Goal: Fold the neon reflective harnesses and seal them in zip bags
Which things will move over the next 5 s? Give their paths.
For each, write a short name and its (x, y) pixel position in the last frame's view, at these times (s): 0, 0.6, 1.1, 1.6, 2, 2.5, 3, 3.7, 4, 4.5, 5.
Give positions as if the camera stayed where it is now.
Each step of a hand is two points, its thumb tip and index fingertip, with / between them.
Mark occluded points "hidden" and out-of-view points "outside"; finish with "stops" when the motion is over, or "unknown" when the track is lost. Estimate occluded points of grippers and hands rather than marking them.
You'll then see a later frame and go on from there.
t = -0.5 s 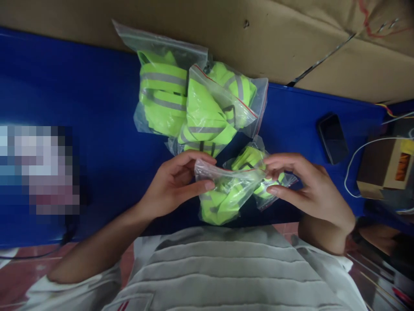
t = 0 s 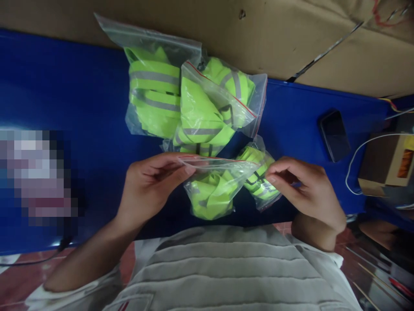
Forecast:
clear zip bag with folded neon harness: (215, 186) (217, 190) (221, 195) (222, 201) (220, 204) (222, 207) (222, 212) (227, 205) (228, 206) (228, 208) (229, 210)
left hand: (197, 171)/(199, 161) (195, 174)/(194, 168) (199, 179)/(200, 172) (205, 182)/(208, 178) (209, 183)/(210, 181) (211, 190)/(217, 186) (216, 193)/(218, 192) (214, 176)/(214, 180) (217, 179)/(216, 182) stops
right hand: (265, 180)/(264, 176) (255, 181)/(257, 181) (253, 181)/(257, 183) (249, 187)/(251, 188) (240, 188)/(240, 189) (232, 190)/(232, 191) (221, 198)/(223, 196) (274, 82)/(271, 97) (267, 67)/(266, 87) (258, 77)/(266, 90) (264, 71)/(266, 88)

